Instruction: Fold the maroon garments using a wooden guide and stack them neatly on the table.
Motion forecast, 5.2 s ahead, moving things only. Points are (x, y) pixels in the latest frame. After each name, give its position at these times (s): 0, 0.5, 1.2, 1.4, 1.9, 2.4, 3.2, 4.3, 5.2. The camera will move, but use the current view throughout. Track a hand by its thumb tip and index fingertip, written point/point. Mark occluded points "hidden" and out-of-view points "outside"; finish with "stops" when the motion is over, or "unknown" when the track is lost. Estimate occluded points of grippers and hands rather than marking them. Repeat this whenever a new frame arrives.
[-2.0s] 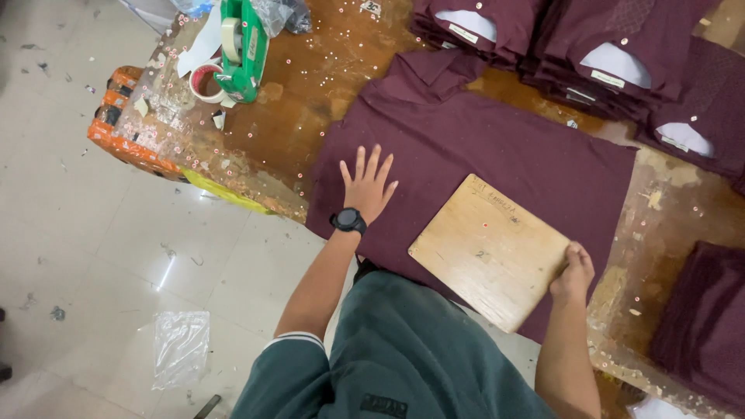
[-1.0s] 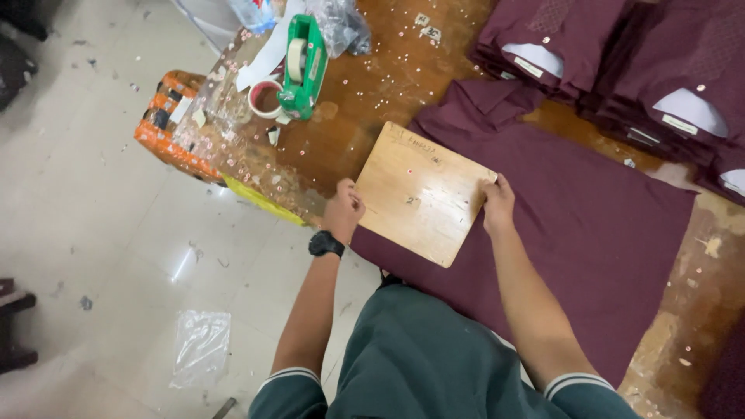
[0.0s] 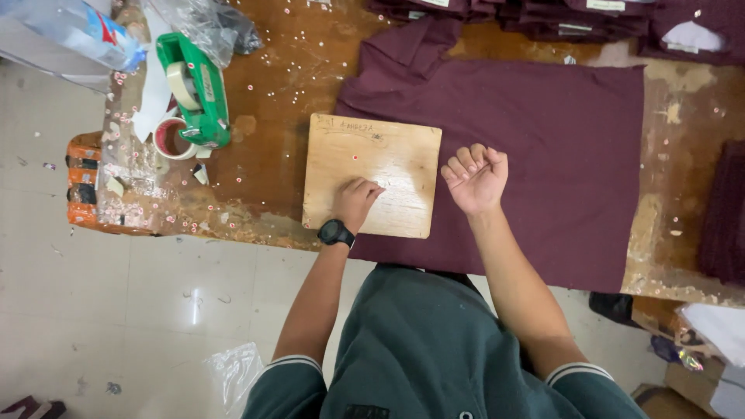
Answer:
wooden folding board: (371, 176) (373, 173) (365, 154) stops
maroon shirt: (512, 163) (512, 163) (512, 163) (512, 163) (512, 163) (512, 214) (527, 176) (528, 148) (516, 120)
left hand: (384, 189)/(377, 191) (398, 211)/(397, 192) (407, 234)/(408, 210) (409, 235)/(409, 212) (393, 258)/(387, 246) (364, 266)/(350, 252) (362, 162)/(341, 150) (443, 181)/(433, 159) (381, 59)/(359, 63)
right hand: (493, 153)/(483, 169) (499, 186)/(488, 186) (538, 305)/(535, 303) (527, 310)/(523, 306) (527, 309)/(523, 303) (553, 280)/(536, 272) (610, 226)/(629, 223) (559, 208)/(571, 187) (607, 80)/(607, 58)

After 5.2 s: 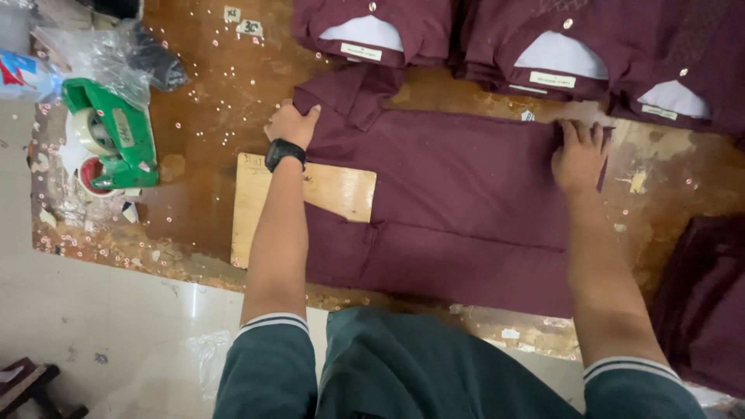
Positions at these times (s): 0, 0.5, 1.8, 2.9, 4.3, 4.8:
maroon shirt: (448, 198) (433, 250) (417, 252) (417, 252) (384, 249) (315, 253)
left hand: (318, 109)/(297, 109) (295, 254)/(291, 245) (388, 266)/(385, 238) (566, 348)/(569, 311) (488, 329)/(462, 300) (321, 297)/(325, 282)
right hand: (563, 152)/(565, 129) (570, 279)/(571, 268) (452, 269)/(461, 249) (588, 250)/(593, 231) (505, 273)/(487, 265) (314, 254)/(320, 243)

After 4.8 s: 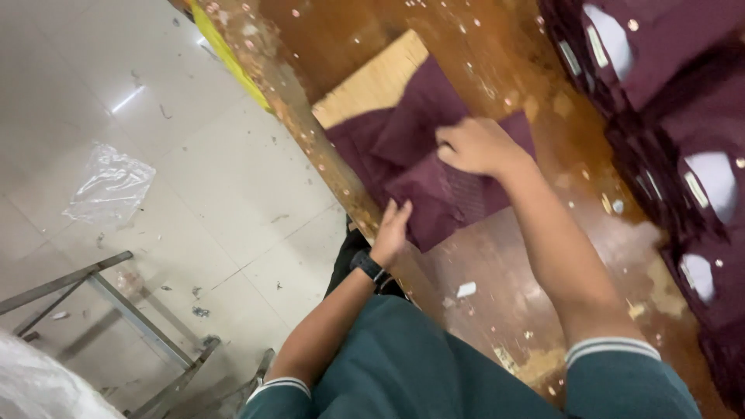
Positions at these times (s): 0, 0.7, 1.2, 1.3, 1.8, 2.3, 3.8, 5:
wooden folding board: (372, 85) (370, 76) (462, 216) (452, 243) (439, 262) (445, 261) (478, 295) (573, 259)
maroon shirt: (425, 157) (408, 141) (439, 155) (431, 167) (427, 181) (435, 174) (435, 174) (428, 181)
left hand: (419, 194)/(403, 189) (341, 139)/(331, 143) (362, 219)/(363, 212) (370, 237)/(374, 228) (391, 247)/(398, 236) (437, 224)/(441, 220) (451, 175)/(454, 155) (382, 220)/(372, 218)
right hand: (441, 154)/(446, 152) (440, 87)/(456, 77) (519, 179)/(523, 163) (517, 197)/(507, 187) (491, 239)/(500, 219) (460, 286)/(464, 275) (519, 348)/(514, 349) (481, 234)/(487, 230)

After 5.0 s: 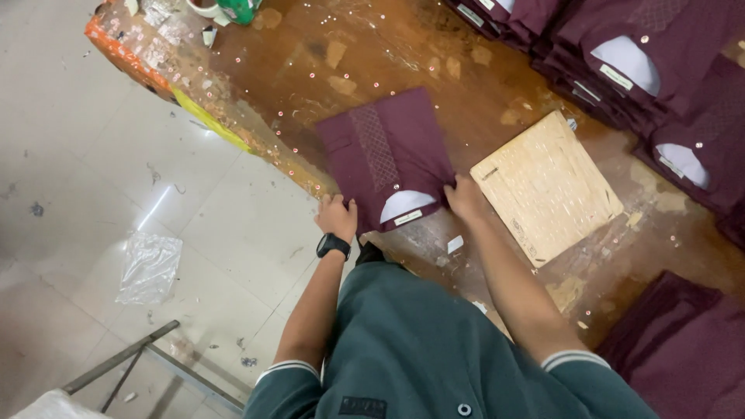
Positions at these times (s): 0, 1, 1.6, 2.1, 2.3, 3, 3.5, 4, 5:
maroon shirt: (387, 159) (446, 140) (444, 151) (440, 168) (441, 166) (433, 93) (433, 91) (432, 92) (432, 109)
left hand: (353, 202)/(345, 204) (385, 169)/(380, 162) (385, 183)/(376, 182) (381, 195)/(379, 188) (382, 196)/(377, 190) (362, 93)/(359, 87) (363, 91)/(358, 86) (363, 95)/(361, 85) (365, 121)/(363, 112)
right hand: (446, 189)/(453, 184) (484, 198)/(487, 201) (472, 215)/(477, 214) (469, 228)/(473, 225) (470, 229)/(472, 224) (442, 160)/(445, 167) (438, 159)/(446, 162) (437, 160)/(445, 163) (447, 172)/(453, 174)

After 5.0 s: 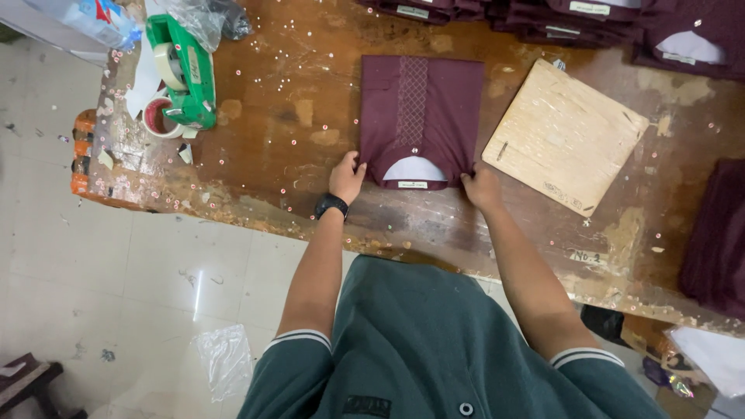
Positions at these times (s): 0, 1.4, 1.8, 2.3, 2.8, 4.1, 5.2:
maroon shirt: (419, 121) (418, 123) (418, 123) (419, 127) (419, 126) (420, 126) outside
left hand: (364, 164)/(357, 155) (364, 165)/(357, 155) (364, 165)/(357, 155) (365, 165)/(358, 155) (363, 152)/(350, 138) (372, 160)/(361, 157) outside
right hand: (464, 175)/(469, 172) (463, 174)/(468, 172) (463, 176)/(470, 174) (463, 176)/(469, 174) (463, 175)/(469, 173) (463, 177)/(470, 174) outside

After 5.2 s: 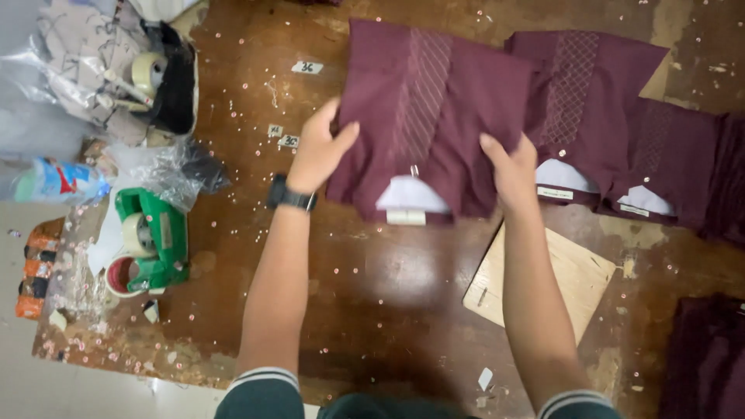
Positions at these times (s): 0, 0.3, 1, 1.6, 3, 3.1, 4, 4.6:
maroon shirt: (428, 122) (328, 125) (279, 144) (279, 144) hidden hidden hidden hidden
left hand: (357, 128)/(354, 100) (277, 176)/(258, 160) (292, 276)/(268, 264) (379, 332)/(367, 312) outside outside outside outside
right hand: (482, 141)/(494, 122) (385, 164)/(389, 138) (348, 247)/(346, 221) (385, 320)/(371, 296) outside outside outside outside

